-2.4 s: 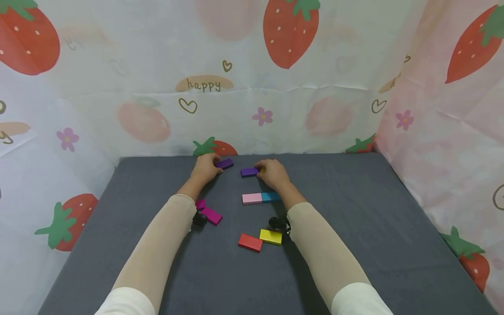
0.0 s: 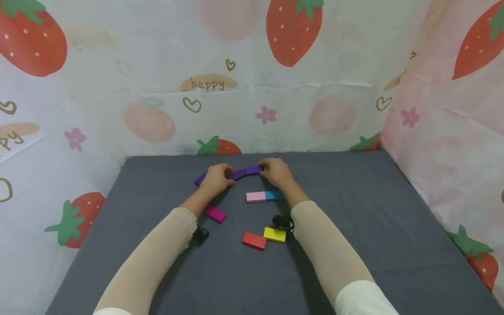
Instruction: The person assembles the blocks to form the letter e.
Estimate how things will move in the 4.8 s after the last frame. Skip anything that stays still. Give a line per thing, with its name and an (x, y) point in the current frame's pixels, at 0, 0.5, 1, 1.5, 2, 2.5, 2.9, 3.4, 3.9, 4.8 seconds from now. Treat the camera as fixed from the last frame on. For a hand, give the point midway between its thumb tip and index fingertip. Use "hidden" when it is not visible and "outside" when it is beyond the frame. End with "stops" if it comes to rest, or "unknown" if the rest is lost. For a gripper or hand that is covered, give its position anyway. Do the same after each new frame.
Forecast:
left hand: (233, 174) (233, 175) (233, 175) (233, 175) (233, 175) (233, 175) (225, 171) (207, 170) (204, 175) (208, 176)
right hand: (256, 168) (256, 168) (255, 167) (246, 167) (241, 171) stops

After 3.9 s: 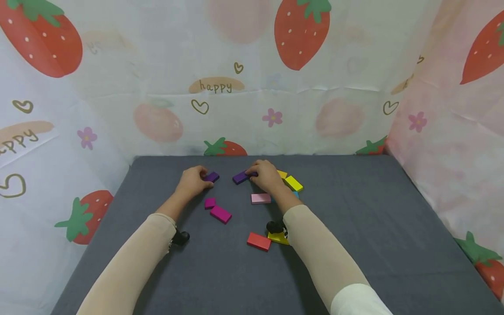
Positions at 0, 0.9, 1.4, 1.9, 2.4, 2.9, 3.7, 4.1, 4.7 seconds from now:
purple rectangular block: (211, 178) (214, 178) (223, 182) (230, 187) (232, 187) (232, 189) (234, 192) stops
left hand: (210, 176) (214, 177) (223, 181) (230, 186) (231, 188) (232, 190) (234, 193) stops

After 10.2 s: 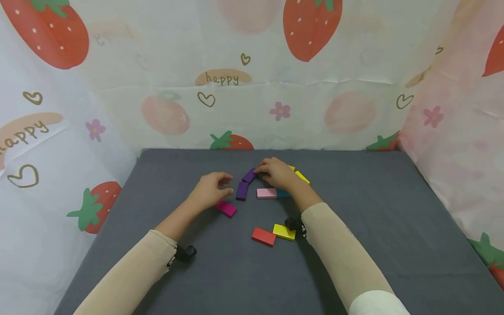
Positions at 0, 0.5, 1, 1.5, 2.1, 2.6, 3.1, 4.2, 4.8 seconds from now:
small magenta square block: hidden (216, 198) (215, 198) (216, 199) (214, 195) (230, 191) (243, 192) (252, 193) (252, 194)
left hand: (232, 183) (215, 191) (216, 193) (218, 197) (216, 192) (232, 190) (243, 189) (251, 191) (251, 192)

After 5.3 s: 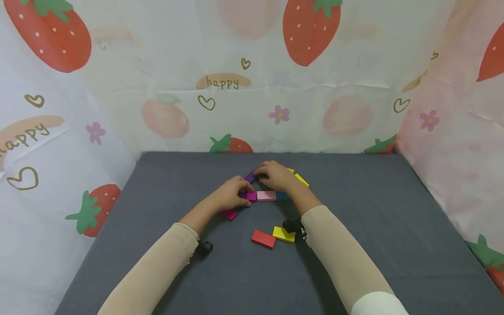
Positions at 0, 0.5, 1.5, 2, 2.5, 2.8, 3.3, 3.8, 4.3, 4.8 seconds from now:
left hand: (249, 195) (248, 195) (249, 195) (248, 195) (246, 191) (240, 188) (225, 199) (226, 205) stops
right hand: (254, 176) (254, 184) (252, 194) stops

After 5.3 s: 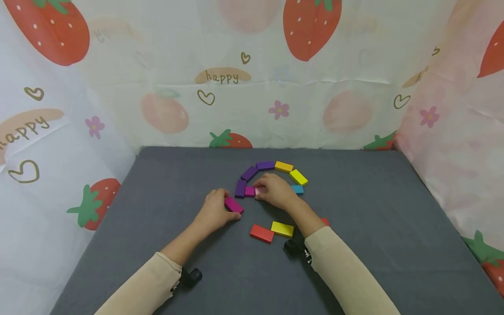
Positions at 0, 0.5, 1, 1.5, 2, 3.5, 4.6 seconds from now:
right hand: (251, 189) (251, 189) (251, 189) (251, 189) (251, 189) (254, 187) (254, 223)

